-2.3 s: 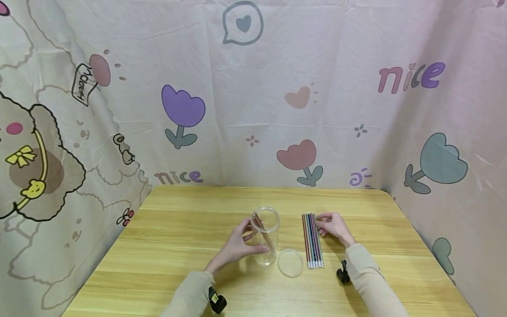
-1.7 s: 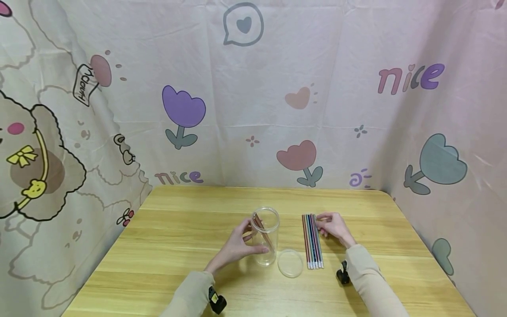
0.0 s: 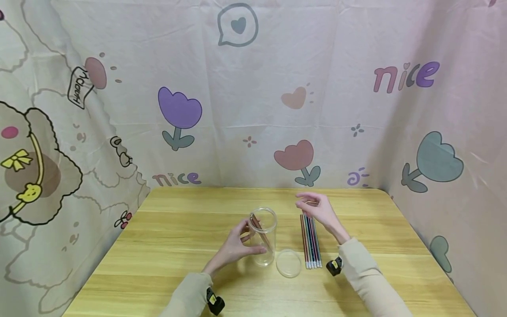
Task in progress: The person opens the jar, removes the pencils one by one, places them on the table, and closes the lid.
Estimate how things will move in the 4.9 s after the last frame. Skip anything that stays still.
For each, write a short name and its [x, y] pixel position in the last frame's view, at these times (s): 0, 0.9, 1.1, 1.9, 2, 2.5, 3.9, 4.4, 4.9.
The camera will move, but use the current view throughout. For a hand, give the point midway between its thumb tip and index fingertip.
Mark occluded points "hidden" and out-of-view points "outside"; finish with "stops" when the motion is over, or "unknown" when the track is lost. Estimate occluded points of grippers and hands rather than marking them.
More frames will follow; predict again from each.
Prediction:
red pencil: [262, 232] [262, 232] [262, 232] [262, 232] [262, 232] [262, 232] [261, 235] [262, 232] [268, 222]
right hand: [290, 201] [268, 208] [263, 211] [251, 219] [250, 220] [245, 224] [247, 222] [256, 212] [268, 204]

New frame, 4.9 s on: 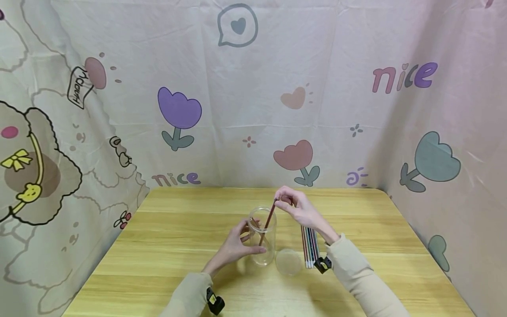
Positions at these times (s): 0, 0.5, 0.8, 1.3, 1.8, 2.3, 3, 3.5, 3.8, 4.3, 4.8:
red pencil: [268, 222] [275, 215] [280, 212] [288, 205] [299, 203] [312, 203] [325, 210] [326, 215] [326, 219] [325, 222] [324, 226]
right hand: [268, 204] [282, 195] [291, 191] [306, 189] [315, 188] [329, 186] [331, 186] [324, 190] [323, 193] [321, 198] [315, 202]

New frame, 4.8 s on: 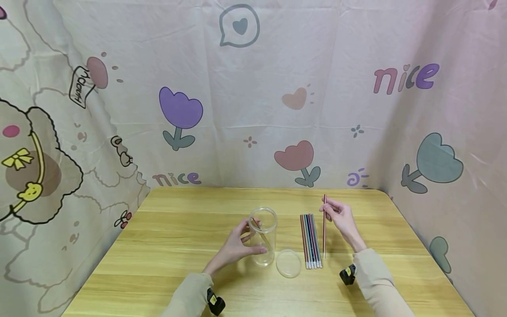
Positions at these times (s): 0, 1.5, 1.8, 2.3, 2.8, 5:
right hand: [316, 203] [315, 213] [314, 216] [313, 218] [311, 220] unknown

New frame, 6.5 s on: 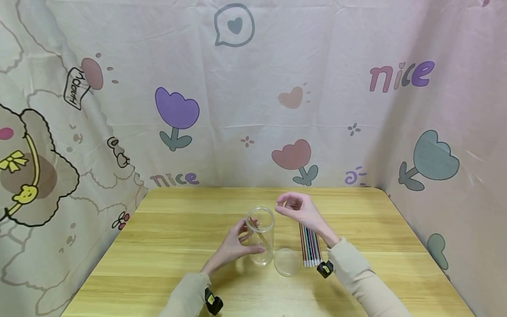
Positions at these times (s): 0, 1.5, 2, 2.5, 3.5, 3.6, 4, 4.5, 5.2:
yellow pencil: [259, 232] [259, 232] [259, 232] [258, 233] [260, 235] [260, 232] [265, 224] [273, 215] [284, 205]
right hand: [270, 209] [248, 220] [243, 223] [242, 224] [249, 218] [251, 216] [262, 208] [277, 198] [300, 185]

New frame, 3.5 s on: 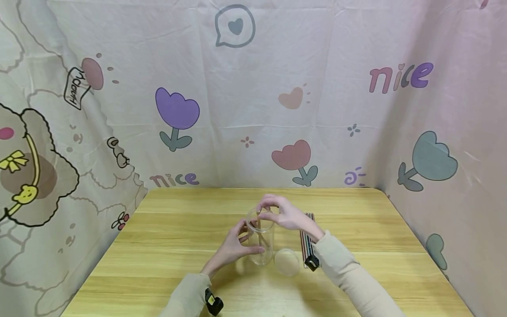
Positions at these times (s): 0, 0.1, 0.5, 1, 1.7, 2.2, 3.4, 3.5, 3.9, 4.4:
yellow pencil: [260, 235] [261, 232] [265, 224] [273, 215] [284, 206] [292, 200] [324, 202] [328, 206] [328, 214] [327, 220]
right hand: [249, 218] [252, 216] [263, 208] [278, 198] [300, 185] [312, 184] [332, 182] [331, 184] [323, 188] [319, 195]

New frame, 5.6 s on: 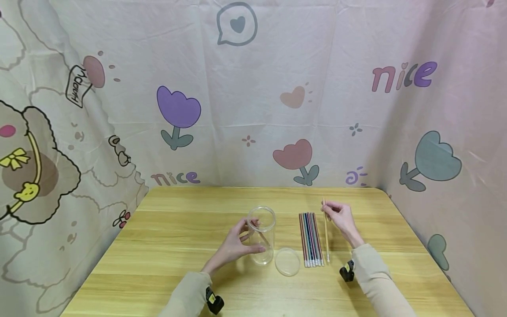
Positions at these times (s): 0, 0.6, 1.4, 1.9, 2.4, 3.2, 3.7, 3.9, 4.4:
yellow pencil: [326, 230] [325, 233] [324, 236] stops
right hand: [317, 207] [317, 211] [315, 216] [314, 219] stops

